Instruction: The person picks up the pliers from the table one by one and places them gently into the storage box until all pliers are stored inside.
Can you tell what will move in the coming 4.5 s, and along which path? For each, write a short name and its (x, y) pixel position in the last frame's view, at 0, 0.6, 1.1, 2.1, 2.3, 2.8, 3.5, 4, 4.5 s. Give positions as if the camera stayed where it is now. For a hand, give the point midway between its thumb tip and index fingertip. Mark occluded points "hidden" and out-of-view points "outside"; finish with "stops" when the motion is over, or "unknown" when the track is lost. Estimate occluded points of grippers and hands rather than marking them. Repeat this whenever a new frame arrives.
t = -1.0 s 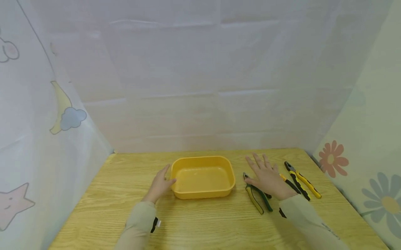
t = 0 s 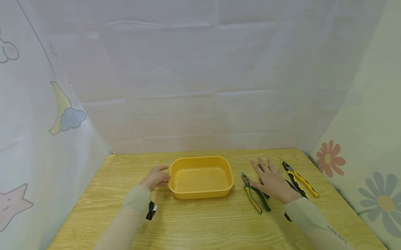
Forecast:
right hand: (255, 172) (259, 173) (266, 176) (283, 177) (284, 177) (292, 178) (294, 177) stops

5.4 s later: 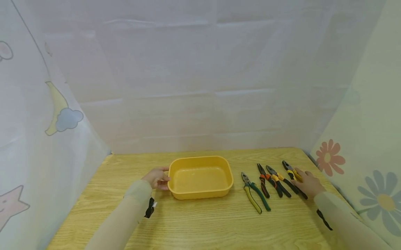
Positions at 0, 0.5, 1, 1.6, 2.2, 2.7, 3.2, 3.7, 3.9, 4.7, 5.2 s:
yellow pliers with black-patterned grips: (294, 175) (294, 175) (294, 175) (293, 175) (295, 176) (298, 173) (292, 172) (287, 172) (286, 173) (276, 174) (271, 176)
right hand: (298, 175) (298, 175) (296, 175) (298, 177) (300, 177) (302, 175) (296, 174) (290, 175) (288, 175) (280, 176) (275, 177)

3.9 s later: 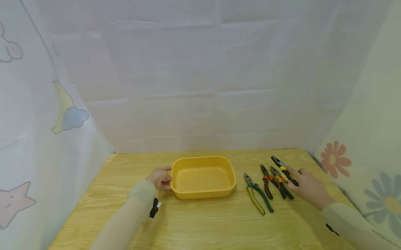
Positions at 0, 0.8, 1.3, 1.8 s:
yellow pliers with black-patterned grips: (289, 173) (279, 174) (274, 175) (267, 175)
right hand: (292, 176) (284, 177) (279, 177) (273, 178)

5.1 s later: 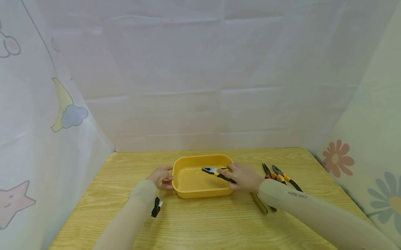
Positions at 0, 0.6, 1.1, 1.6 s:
yellow pliers with black-patterned grips: (222, 174) (218, 176) (215, 177) (210, 181)
right hand: (226, 177) (221, 179) (218, 180) (213, 184)

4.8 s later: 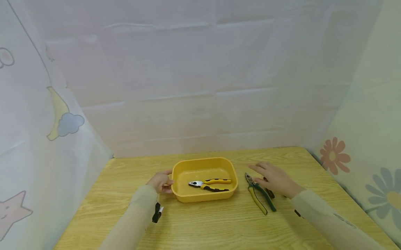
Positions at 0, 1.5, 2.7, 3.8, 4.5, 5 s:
right hand: (256, 174) (278, 176) (285, 179) stops

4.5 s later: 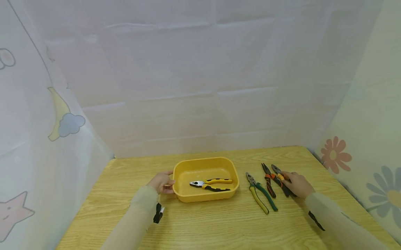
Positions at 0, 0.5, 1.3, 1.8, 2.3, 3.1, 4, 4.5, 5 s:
pliers with orange and black handles: (283, 178) (283, 178) (284, 178) (287, 178) (289, 172) (288, 168) (280, 168) (274, 168) (269, 169)
right hand: (287, 179) (287, 179) (286, 180) (288, 178) (290, 173) (290, 170) (282, 169) (277, 170) (271, 169)

